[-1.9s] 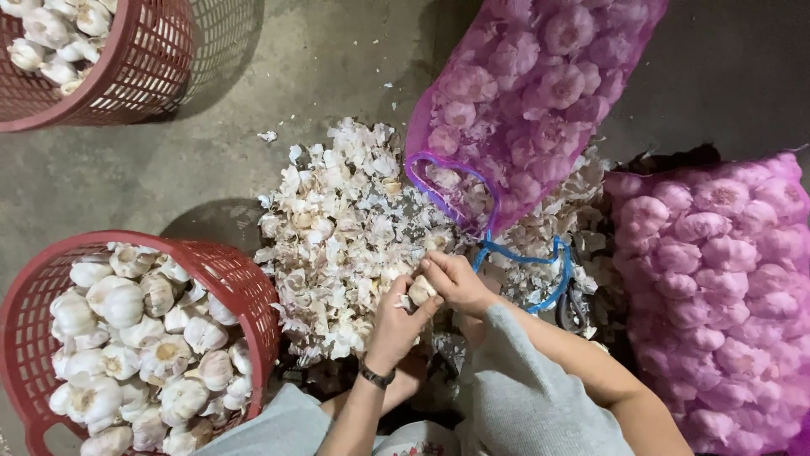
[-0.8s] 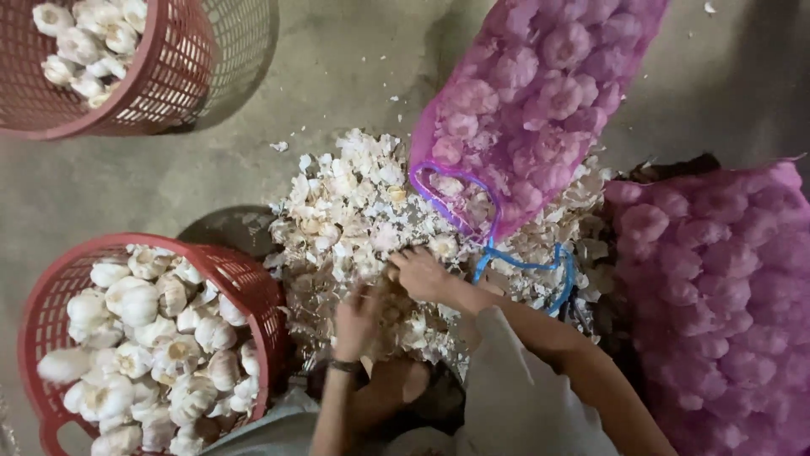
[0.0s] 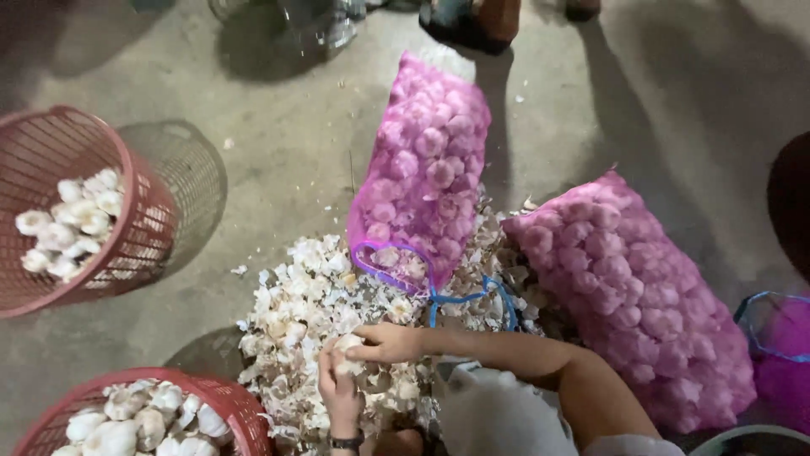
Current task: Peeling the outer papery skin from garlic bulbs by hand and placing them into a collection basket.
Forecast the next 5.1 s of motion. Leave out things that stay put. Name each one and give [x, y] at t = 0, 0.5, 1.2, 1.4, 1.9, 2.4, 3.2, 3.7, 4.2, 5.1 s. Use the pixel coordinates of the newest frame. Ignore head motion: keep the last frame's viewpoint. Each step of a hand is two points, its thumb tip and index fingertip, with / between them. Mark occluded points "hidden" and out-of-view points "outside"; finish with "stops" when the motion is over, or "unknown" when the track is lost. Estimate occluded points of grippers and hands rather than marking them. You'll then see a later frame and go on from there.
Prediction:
large white garlic bulb: [347, 355] [322, 380] [337, 397] [344, 405] [319, 387] [321, 403] [349, 404] [352, 420] [362, 432] [355, 420]
left hand: [337, 360]/[339, 342] [329, 391]/[312, 358] [336, 416]/[319, 372] [326, 415]/[304, 358] [343, 400]/[306, 364] [342, 431]/[295, 396] [357, 424]/[322, 398] [362, 435]/[339, 401] outside/[352, 392] [348, 444]/[336, 397]
right hand: [352, 353]/[358, 350] [310, 397]/[334, 378] [323, 386]/[332, 356] [316, 405]/[332, 388] [317, 373]/[339, 365] [330, 371]/[318, 382] [332, 352]/[347, 350] [365, 414]/[368, 406] [372, 419]/[391, 430] [366, 382]/[374, 393]

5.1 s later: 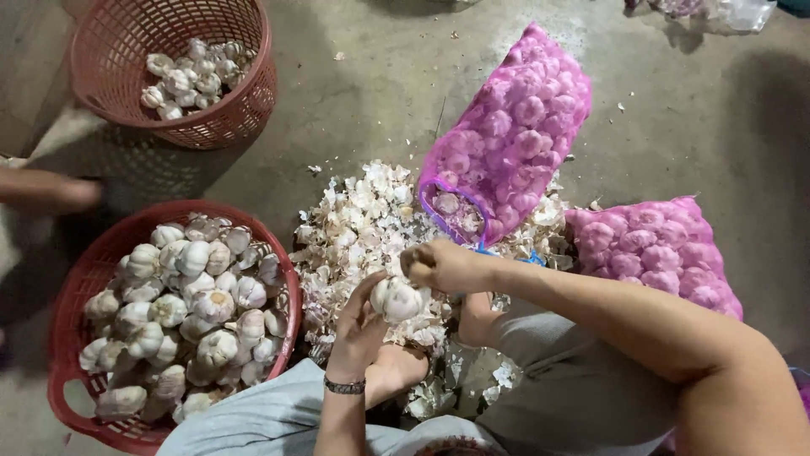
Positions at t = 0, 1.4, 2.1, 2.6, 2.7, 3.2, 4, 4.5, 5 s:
large white garlic bulb: [397, 299] [232, 305] hidden hidden hidden hidden hidden hidden hidden
small purplish garlic bulb: hidden hidden [442, 202] [453, 213] [454, 217] [389, 152] [286, 50] stops
white garlic bulb: hidden hidden hidden hidden hidden hidden hidden [426, 264] [334, 255]
open pink mesh sack of garlic: [509, 139] [509, 139] [509, 139] [509, 139] [509, 139] [500, 164] [508, 151] stops
left hand: [386, 316]/[387, 275] [241, 316]/[216, 292] [364, 298]/[361, 275] [438, 272]/[423, 248] [435, 275]/[422, 251] [271, 161]/[265, 139] [440, 282]/[439, 283] [407, 256]/[418, 260] [347, 264]/[339, 243]
right hand: [417, 272]/[421, 282] [457, 39]/[460, 77] [431, 226]/[434, 222] [431, 256]/[429, 254] [430, 262]/[427, 253] [463, 251]/[464, 242] [472, 246]/[473, 231] [440, 265]/[435, 247] [434, 243]/[424, 236]

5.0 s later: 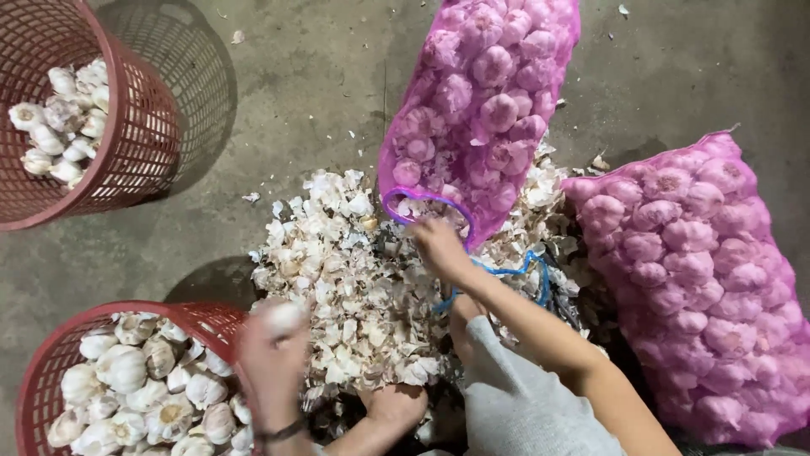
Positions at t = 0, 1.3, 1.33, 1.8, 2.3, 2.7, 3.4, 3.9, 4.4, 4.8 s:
off-white garlic bulb: hidden [411, 286] [411, 286] [308, 262] hidden hidden hidden hidden hidden hidden
round white garlic bulb: hidden hidden hidden hidden hidden [409, 269] [389, 235] [345, 109] [313, 100] [420, 197]
left hand: [303, 323]/[287, 300] [412, 295]/[418, 283] [413, 299]/[417, 282] [308, 278]/[297, 262] [407, 384]/[405, 381] [399, 289]/[383, 250] [400, 274]/[405, 282] [391, 167]/[387, 133] [319, 116]/[306, 99] [392, 193]/[413, 205]
right hand: [412, 239]/[398, 233] [415, 266]/[414, 281] [416, 267]/[420, 284] [421, 262]/[418, 260] [438, 197]/[436, 185] [423, 238]/[413, 248] [406, 274]/[409, 273] [431, 256]/[431, 252] [517, 262]/[510, 262] [434, 238]/[440, 203]

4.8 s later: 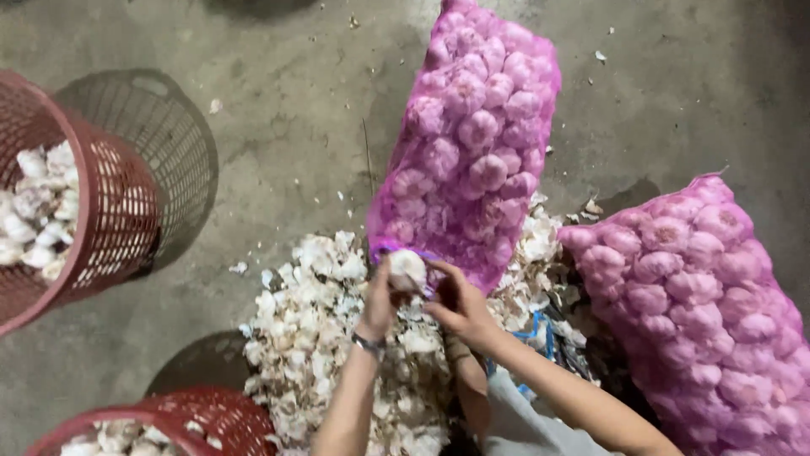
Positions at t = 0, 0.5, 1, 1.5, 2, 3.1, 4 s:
round white garlic bulb: [406, 270] [412, 329] [384, 345] outside outside stops
white garlic bulb: hidden hidden hidden hidden hidden [412, 359] [411, 384]
open pink mesh sack of garlic: [466, 146] [466, 146] [466, 146] [458, 150] [460, 148] [452, 194] [452, 194]
left hand: [379, 254]/[401, 264] [388, 323]/[400, 306] [368, 345]/[384, 330] outside [342, 400]/[335, 380] [415, 378]/[392, 336] [386, 380]/[385, 338]
right hand: [424, 306]/[428, 268] [394, 362]/[391, 315] [405, 338]/[384, 331] [399, 241]/[405, 214] [378, 250]/[369, 229] [409, 322]/[426, 353] [398, 355]/[402, 371]

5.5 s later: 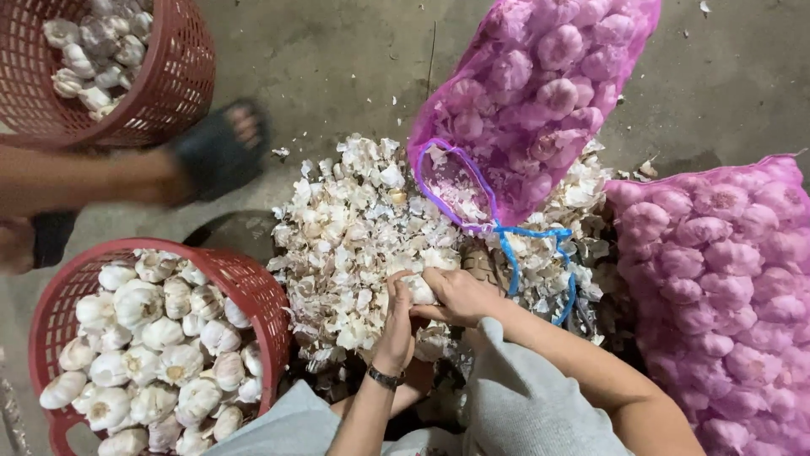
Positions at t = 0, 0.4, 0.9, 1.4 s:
white garlic bulb: [420, 289] [398, 305] [377, 327] hidden
open pink mesh sack of garlic: [532, 99] [532, 99] [532, 99] [542, 71]
left hand: [388, 279]/[409, 272] [427, 316]/[401, 286] [391, 334]/[379, 316] [389, 345]/[416, 342]
right hand: [414, 310]/[432, 289] [431, 269]/[422, 262] [399, 298]/[394, 289] [468, 174]/[502, 156]

